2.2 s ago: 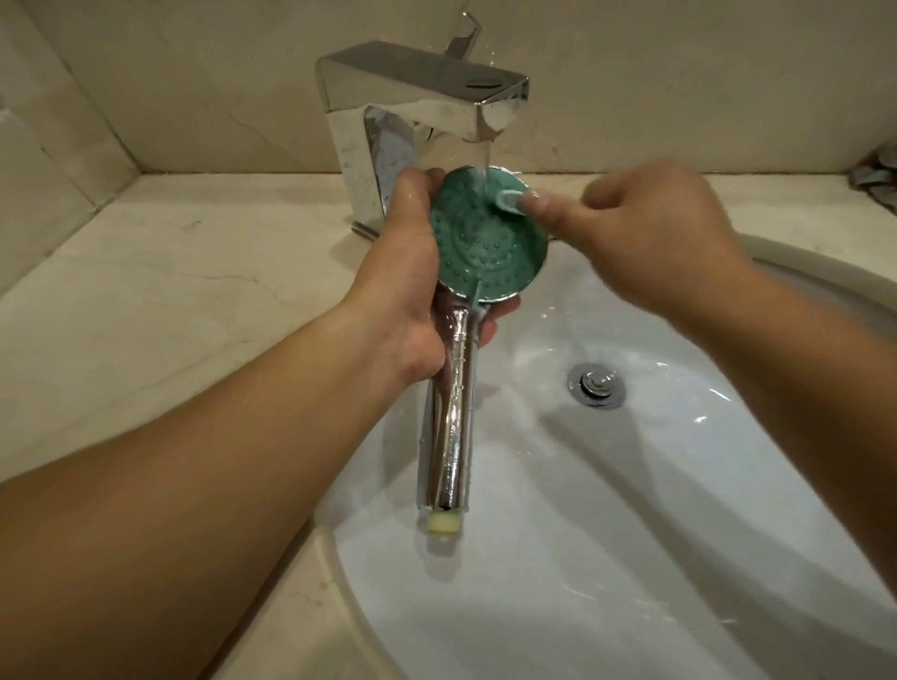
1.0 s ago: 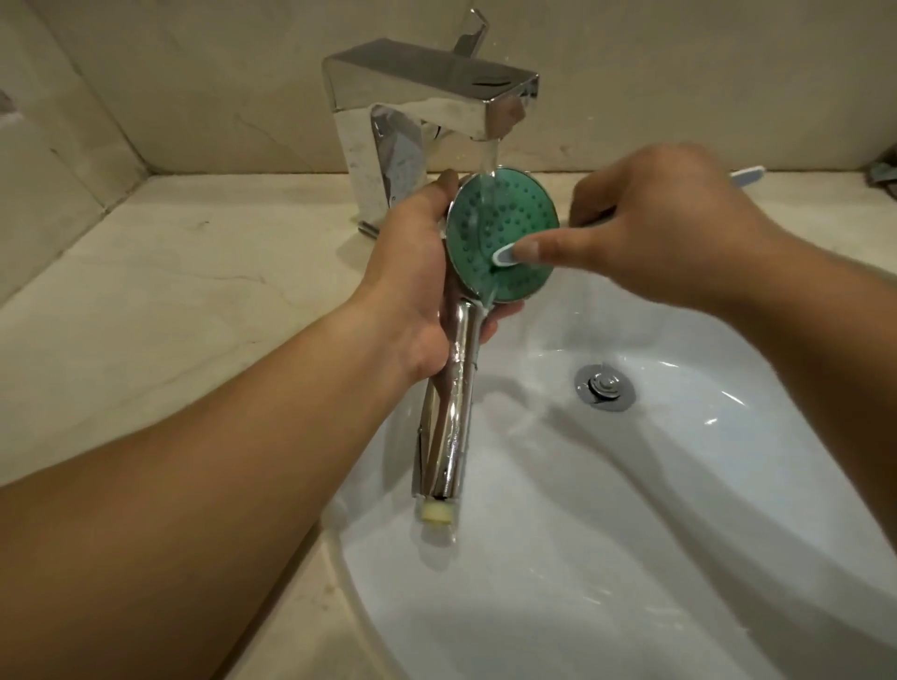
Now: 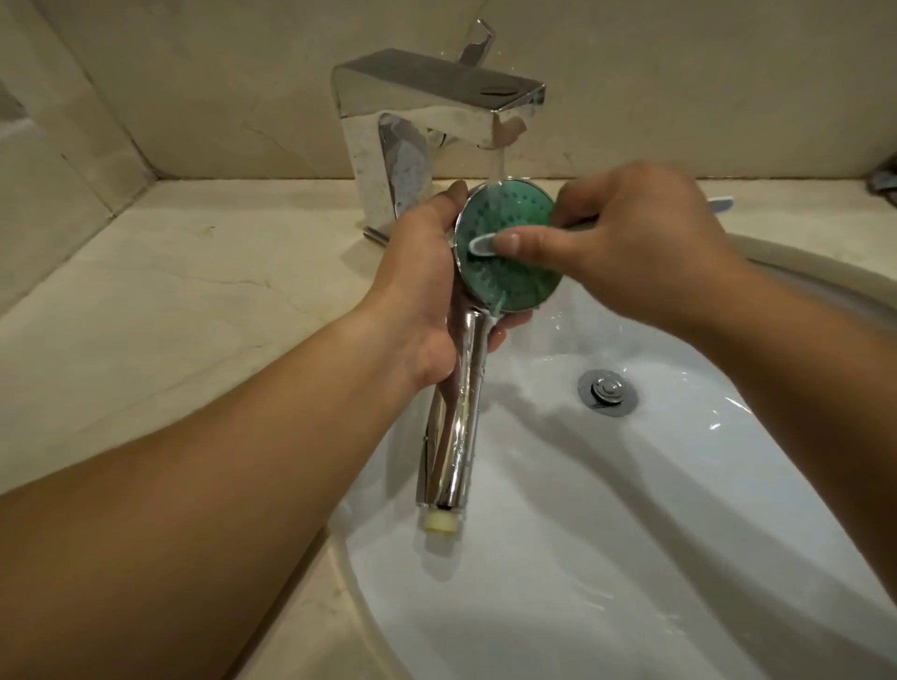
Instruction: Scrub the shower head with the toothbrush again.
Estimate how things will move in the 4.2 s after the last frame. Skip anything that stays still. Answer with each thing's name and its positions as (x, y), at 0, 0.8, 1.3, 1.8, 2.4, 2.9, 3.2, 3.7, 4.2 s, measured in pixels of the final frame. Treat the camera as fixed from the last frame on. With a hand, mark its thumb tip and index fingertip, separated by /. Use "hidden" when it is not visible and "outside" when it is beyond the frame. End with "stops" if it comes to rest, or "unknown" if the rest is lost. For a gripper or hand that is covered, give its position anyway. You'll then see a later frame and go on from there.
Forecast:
white toothbrush with green bristles: (594, 224) (581, 254) (584, 259) (581, 260) (603, 229) (613, 285) stops
left hand: (465, 194)/(520, 243) (467, 201)/(522, 250) (459, 203)/(516, 248) (453, 206)/(509, 244) (459, 209)/(516, 249) (438, 204)/(506, 234) stops
right hand: (480, 236)/(533, 254) (474, 239)/(532, 284) (476, 209)/(533, 278) (483, 200)/(539, 276) (501, 173)/(558, 250) (521, 288)/(582, 323) (524, 291)/(583, 315) (533, 274)/(592, 313) (533, 268)/(610, 304)

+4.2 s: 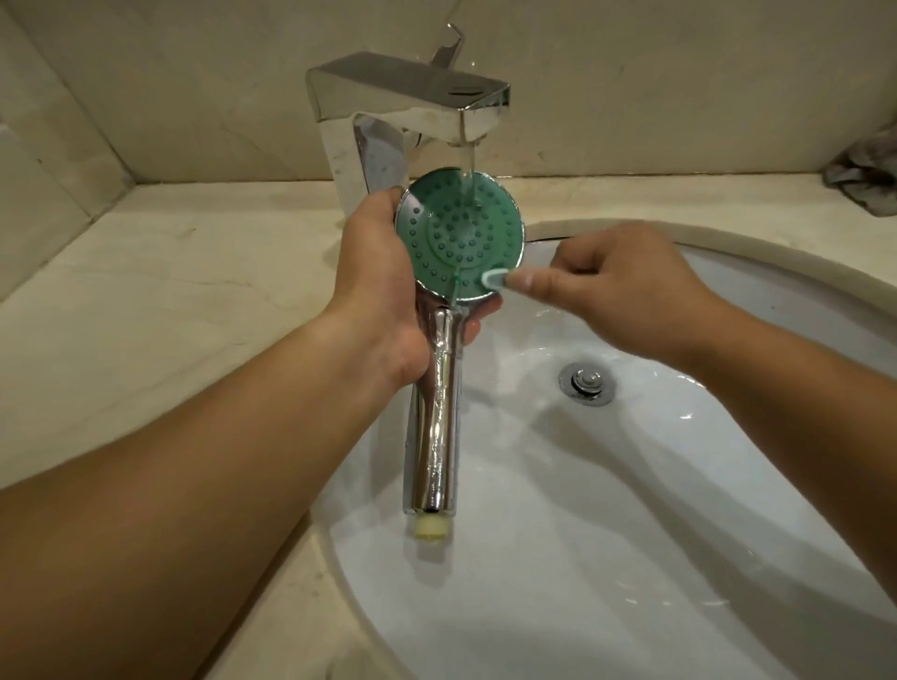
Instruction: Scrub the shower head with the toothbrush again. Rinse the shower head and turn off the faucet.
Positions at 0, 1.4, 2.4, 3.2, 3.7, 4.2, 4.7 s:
chrome shower head with green face: (446, 308) (451, 315) (453, 316) (446, 302) (445, 288) (471, 294) (475, 309)
white toothbrush with green bristles: (582, 278) (567, 217) (540, 258) (565, 281) (556, 339) (644, 461) (635, 443)
left hand: (413, 197)/(482, 230) (426, 197)/(489, 229) (430, 198)/(494, 232) (402, 190)/(477, 216) (393, 177)/(465, 201) (415, 154)/(463, 192) (411, 202)/(475, 207)
right hand: (505, 260)/(581, 294) (477, 185)/(537, 242) (440, 230)/(501, 281) (483, 252)/(563, 307) (485, 318)/(548, 351) (595, 382)/(610, 389) (453, 272)/(490, 197)

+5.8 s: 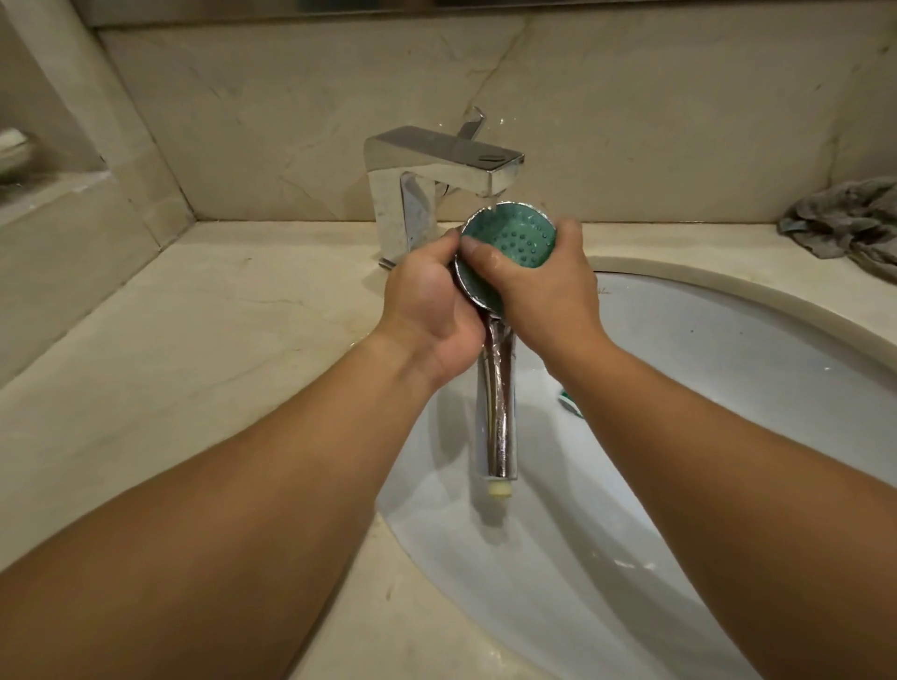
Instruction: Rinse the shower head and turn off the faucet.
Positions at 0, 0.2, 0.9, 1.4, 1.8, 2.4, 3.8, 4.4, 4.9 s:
chrome shower head with green face: (496, 322) (491, 324) (483, 311) (479, 313) (485, 305) (477, 297) (517, 310) (507, 296) (493, 296)
left hand: (463, 239)/(512, 235) (454, 238)/(500, 230) (445, 220)/(485, 217) (429, 218)/(468, 219) (450, 219)/(475, 219) (432, 230)/(460, 224) (521, 255)/(510, 223) (481, 244)/(494, 231) (442, 246)/(484, 243)
right hand: (460, 240)/(523, 230) (467, 308)/(510, 230) (514, 209)/(491, 216) (485, 304)/(499, 217) (520, 242)/(507, 211) (526, 241)/(507, 203) (529, 222)/(504, 219) (536, 242)/(527, 244) (540, 251)/(507, 268)

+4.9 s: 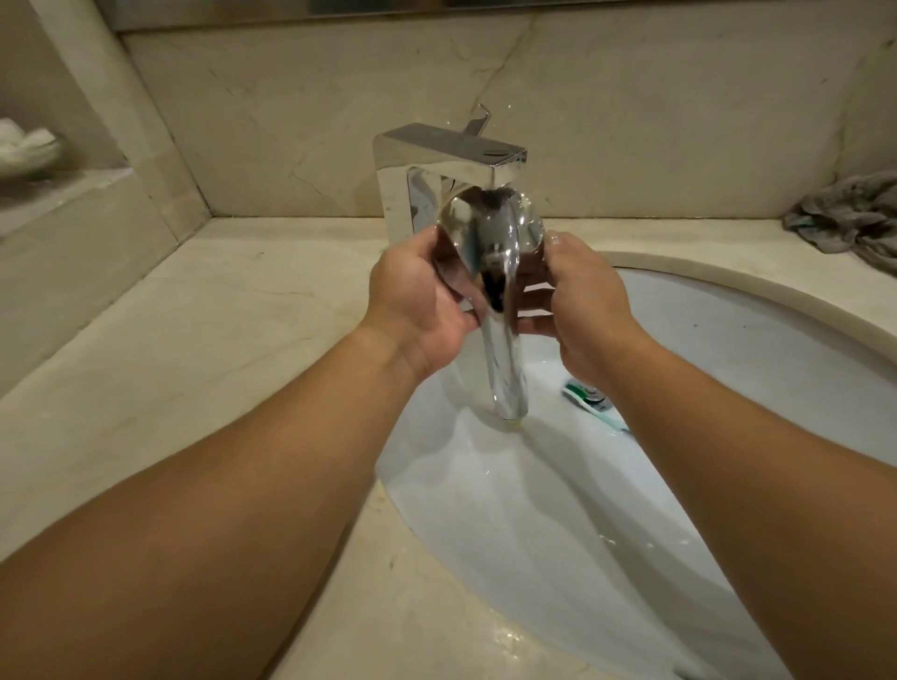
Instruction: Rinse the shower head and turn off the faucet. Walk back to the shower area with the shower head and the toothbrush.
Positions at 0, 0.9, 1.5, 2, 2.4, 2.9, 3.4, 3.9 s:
chrome shower head with green face: (496, 287) (503, 289) (516, 274) (520, 294) (523, 306) (528, 311) (532, 309) (555, 320)
white toothbrush with green bristles: (619, 423) (619, 423) (619, 423) (619, 423) (619, 423) (619, 423) (654, 440) (780, 419)
left hand: (447, 239)/(488, 236) (456, 223)/(487, 235) (561, 266)/(521, 268) (526, 324)/(528, 311) (521, 324)/(527, 312) (525, 332)/(533, 317) (541, 341)/(536, 322) (548, 346)/(558, 326)
right hand: (542, 244)/(510, 261) (548, 243)/(515, 261) (573, 232)/(547, 248) (583, 201)/(566, 210) (527, 72)/(480, 116) (541, 68)/(494, 102) (636, 423)/(658, 429) (726, 385)/(718, 392)

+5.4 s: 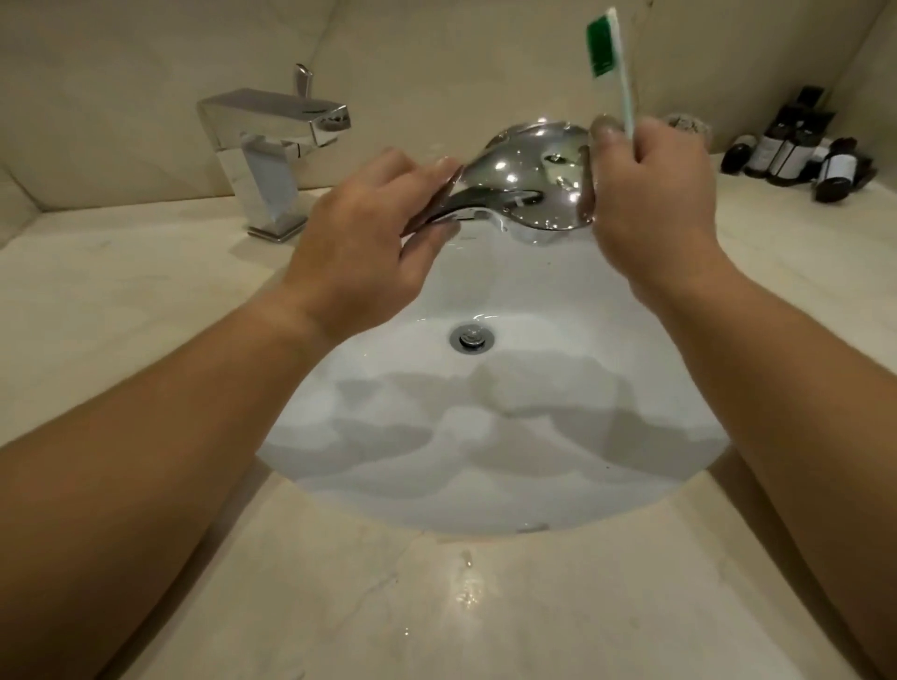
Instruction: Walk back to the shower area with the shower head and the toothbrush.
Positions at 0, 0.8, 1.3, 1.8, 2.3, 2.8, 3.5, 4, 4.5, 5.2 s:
chrome shower head with green face: (460, 193) (469, 206) (471, 245) (491, 183) (495, 231) (518, 197) (895, 202) outside hidden hidden
white toothbrush with green bristles: (629, 137) (628, 174) (613, 243) (673, 142) (649, 233) (755, 174) outside hidden hidden hidden
left hand: (447, 223)/(445, 170) (449, 235)/(451, 186) (457, 255)/(465, 212) (459, 199)/(463, 143) (466, 248)/(487, 196) (477, 229)/(504, 166) (862, 226)/(873, 181) outside unknown
right hand: (597, 123)/(579, 184) (593, 157)/(578, 205) (577, 215)/(567, 258) (627, 107)/(607, 163) (613, 205)/(590, 245) (693, 150)/(651, 196) outside unknown

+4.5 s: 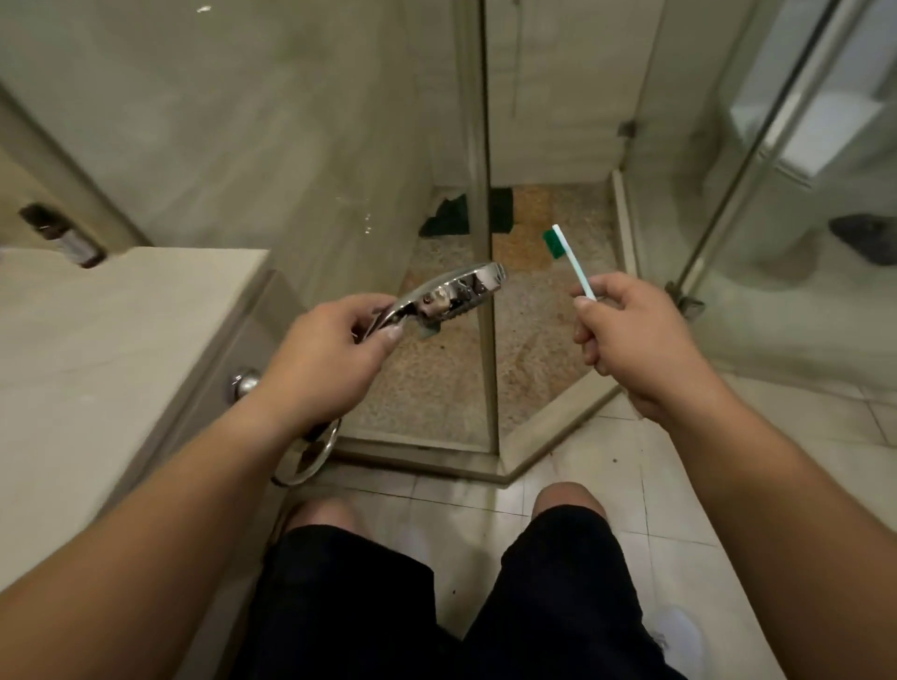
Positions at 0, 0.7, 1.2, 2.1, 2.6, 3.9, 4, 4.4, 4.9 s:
chrome shower head with green face: (399, 311) (686, 77) (706, 63) outside outside outside outside outside outside
white toothbrush with green bristles: (596, 306) outside outside outside outside outside outside outside outside
left hand: (395, 327)/(410, 310) (666, 94)/(698, 99) (691, 83)/(722, 78) outside outside/(521, 2) outside outside outside outside
right hand: (582, 299)/(567, 292) outside outside outside outside outside outside outside outside

